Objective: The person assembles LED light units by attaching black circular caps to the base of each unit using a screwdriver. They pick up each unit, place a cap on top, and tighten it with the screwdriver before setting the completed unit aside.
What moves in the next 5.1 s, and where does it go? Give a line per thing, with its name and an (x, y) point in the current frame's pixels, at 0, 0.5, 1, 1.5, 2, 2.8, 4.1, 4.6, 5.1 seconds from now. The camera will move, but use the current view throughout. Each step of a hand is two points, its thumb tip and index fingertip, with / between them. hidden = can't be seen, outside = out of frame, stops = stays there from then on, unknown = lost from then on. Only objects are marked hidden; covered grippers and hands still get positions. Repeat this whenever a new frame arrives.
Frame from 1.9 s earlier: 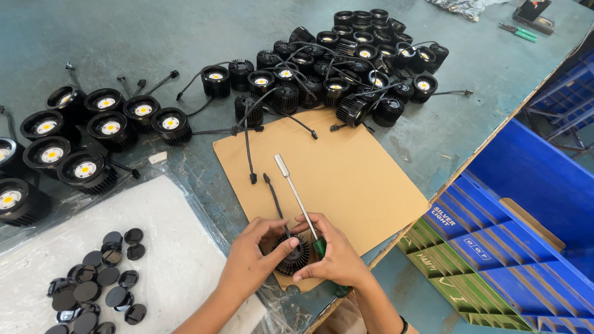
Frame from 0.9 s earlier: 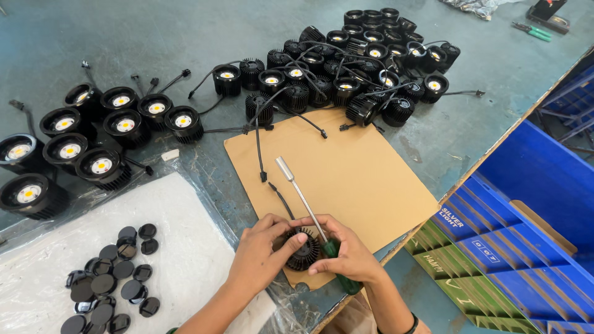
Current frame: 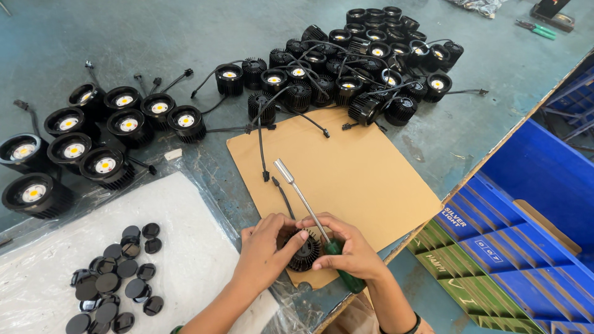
green-handled screwdriver: (320, 227) (321, 229) (321, 230) (331, 210) (503, 201) (471, 210) (425, 182) (354, 194) (363, 196)
left hand: (304, 235)/(294, 231) (309, 250)/(294, 218) (308, 253)/(294, 229) (303, 233)/(297, 213) (306, 239)/(305, 225) (312, 241)/(310, 226) (290, 245)/(277, 202) (157, 304)/(156, 281) (165, 310)/(159, 293)
right hand: (313, 268)/(304, 224) (314, 272)/(304, 228) (317, 278)/(305, 230) (322, 225)/(318, 196) (476, 223)/(456, 189) (458, 201)/(423, 220) (404, 180)/(399, 186) (342, 203)/(336, 196) (347, 205)/(343, 198)

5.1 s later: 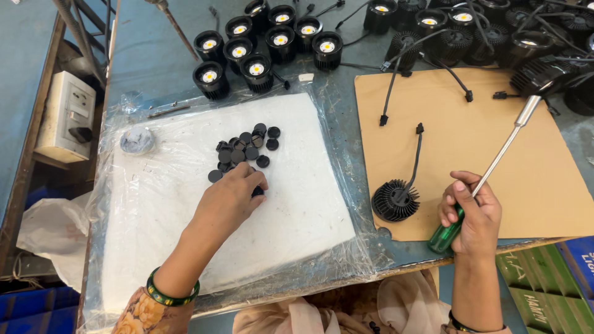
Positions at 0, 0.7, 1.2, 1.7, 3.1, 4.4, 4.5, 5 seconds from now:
green-handled screwdriver: (483, 182) (485, 183) (484, 185) (456, 184) (401, 170) (566, 211) (560, 205) (493, 182)
black LED light unit with cable: (395, 200) (395, 200) (395, 200) (395, 200) (379, 204) (396, 205) stops
black circular cap: (257, 191) (286, 213) (287, 212) (357, 201) (372, 198) (401, 201) (401, 204) (400, 191)
left hand: (262, 201)/(261, 187) (288, 226)/(280, 208) (286, 224)/(290, 205) (356, 217)/(358, 192) (370, 207)/(372, 190) (394, 214)/(403, 191) (399, 202)/(402, 191) (398, 190)/(400, 184)
right hand: (458, 185)/(455, 176) (461, 185)/(459, 177) (460, 187)/(458, 179) (413, 216)/(428, 182) (382, 182)/(378, 180) (593, 210)/(527, 208) (579, 198)/(516, 204) (488, 184)/(458, 194)

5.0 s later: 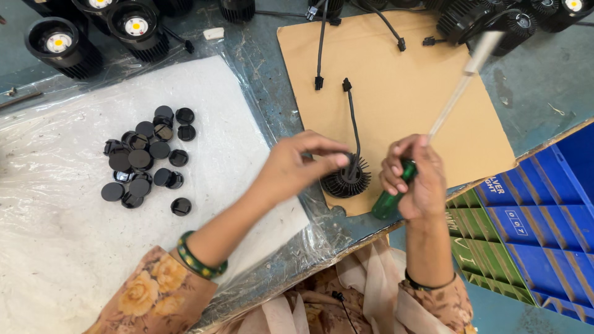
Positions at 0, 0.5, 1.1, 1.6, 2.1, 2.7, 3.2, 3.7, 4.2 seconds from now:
green-handled screwdriver: (431, 135) (406, 141) (400, 143) (393, 145) (512, 187) (497, 158) (575, 172) outside (525, 193)
black LED light unit with cable: (345, 175) (344, 178) (336, 174) (333, 175) (348, 176) (355, 175) (355, 175) (363, 180) (373, 177)
black circular cap: (346, 161) (352, 174) (341, 169) (335, 171) (354, 173) (362, 174) (361, 173) (374, 179) (383, 176)
left hand: (345, 161)/(345, 152) (352, 189)/(354, 168) (336, 178)/(340, 163) (334, 183)/(333, 163) (353, 186)/(346, 165) (362, 186)/(357, 168) (361, 185)/(355, 167) (357, 213)/(361, 159) (367, 211)/(367, 159)
right hand: (426, 138)/(401, 152) (396, 144)/(384, 150) (388, 148)/(375, 154) (381, 155)/(367, 162) (570, 217)/(483, 192) (481, 137)/(451, 150) outside/(558, 187) outside/(584, 220) (540, 202)/(494, 205)

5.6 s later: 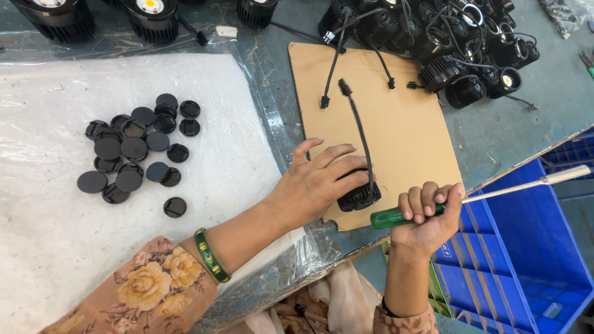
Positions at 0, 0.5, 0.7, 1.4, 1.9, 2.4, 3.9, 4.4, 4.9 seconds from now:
green-handled screwdriver: (469, 199) (413, 151) (413, 151) (407, 150) (397, 150) (391, 149) (393, 148) (370, 135) (354, 135)
black LED light unit with cable: (356, 188) (325, 111) (250, 47) (211, 42) outside outside stops
black circular cap: (370, 198) (342, 101) hidden hidden hidden hidden hidden hidden hidden
black LED light unit with cable: (338, 25) (338, 25) (338, 25) (338, 25) (338, 25) (337, 25) (339, 172) (342, 176) (345, 177)
left hand: (342, 185)/(364, 179) (339, 144)/(320, 82) (269, 90)/(254, 17) (219, 73)/(221, 46) (203, 19)/outside (306, 37)/(327, 14) (343, 151)/(335, 149) (348, 156)/(338, 152) (352, 156)/(345, 152)
right hand: (465, 190)/(442, 203) (414, 141)/(407, 152) (409, 143)/(400, 154) (402, 141)/(394, 152) (386, 143)/(378, 152) (372, 142)/(362, 153) (372, 143)/(366, 140) (367, 133)/(366, 120) (352, 177)/(344, 144)

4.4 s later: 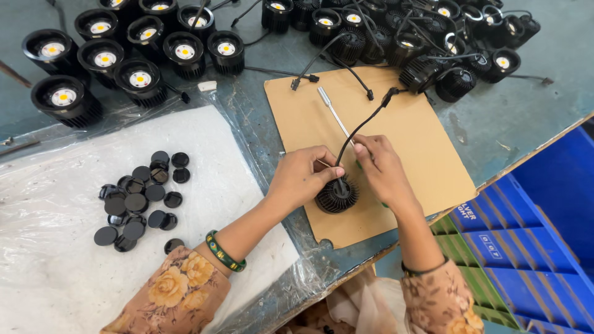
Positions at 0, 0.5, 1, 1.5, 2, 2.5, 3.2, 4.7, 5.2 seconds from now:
green-handled screwdriver: (357, 148) (337, 152) (320, 147) (340, 159) stops
black LED light unit with cable: (336, 193) (337, 194) (340, 192) (328, 185) (324, 190) stops
black circular cap: hidden hidden hidden (190, 164) (177, 169) (214, 207) (239, 205) (227, 218) (226, 223)
left hand: (341, 172)/(333, 170) (344, 171)/(338, 168) (346, 168)/(338, 164) (307, 137)/(297, 127) (177, 176)/(179, 162) (202, 217)/(211, 195) (241, 211)/(249, 199) (225, 234)/(235, 213) (224, 238)/(231, 217)
right hand: (357, 146)/(357, 134) (349, 192)/(338, 161) (349, 186)/(343, 159) (333, 197)/(336, 167) (320, 205)/(326, 173) (329, 205)/(334, 173) (325, 206)/(331, 174) stops

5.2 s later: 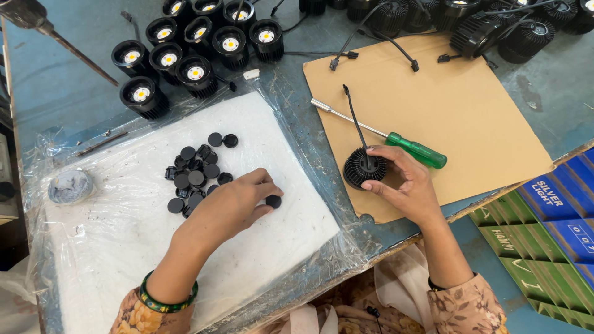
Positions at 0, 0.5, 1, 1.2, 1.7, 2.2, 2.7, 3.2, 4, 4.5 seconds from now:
green-handled screwdriver: (381, 134) (381, 134) (381, 134) (381, 134) (381, 134) (381, 134) (437, 102) (529, 158) (539, 144) (534, 178)
black LED light unit with cable: (366, 168) (360, 170) (349, 173) (349, 174) (351, 175) (352, 176) (363, 177) (370, 174) stops
black circular cap: (273, 201) (351, 173) (343, 170) (344, 170) (346, 172) (351, 172) (367, 173) (377, 171) stops
left hand: (271, 213)/(277, 195) (345, 184)/(353, 166) (343, 177)/(351, 160) (345, 177)/(354, 160) (343, 179)/(356, 163) (345, 182)/(354, 164) (365, 180)/(372, 164) (375, 181)/(369, 164) (373, 183)/(371, 167) (360, 194)/(374, 138)
right hand: (363, 185)/(371, 153) (352, 194)/(374, 138) (340, 199)/(364, 140) (337, 201)/(364, 140) (338, 203)/(366, 140) (384, 161)/(400, 128) (433, 122)/(430, 115) (542, 144)/(482, 173) (589, 124)/(523, 156) (525, 159)/(494, 193)

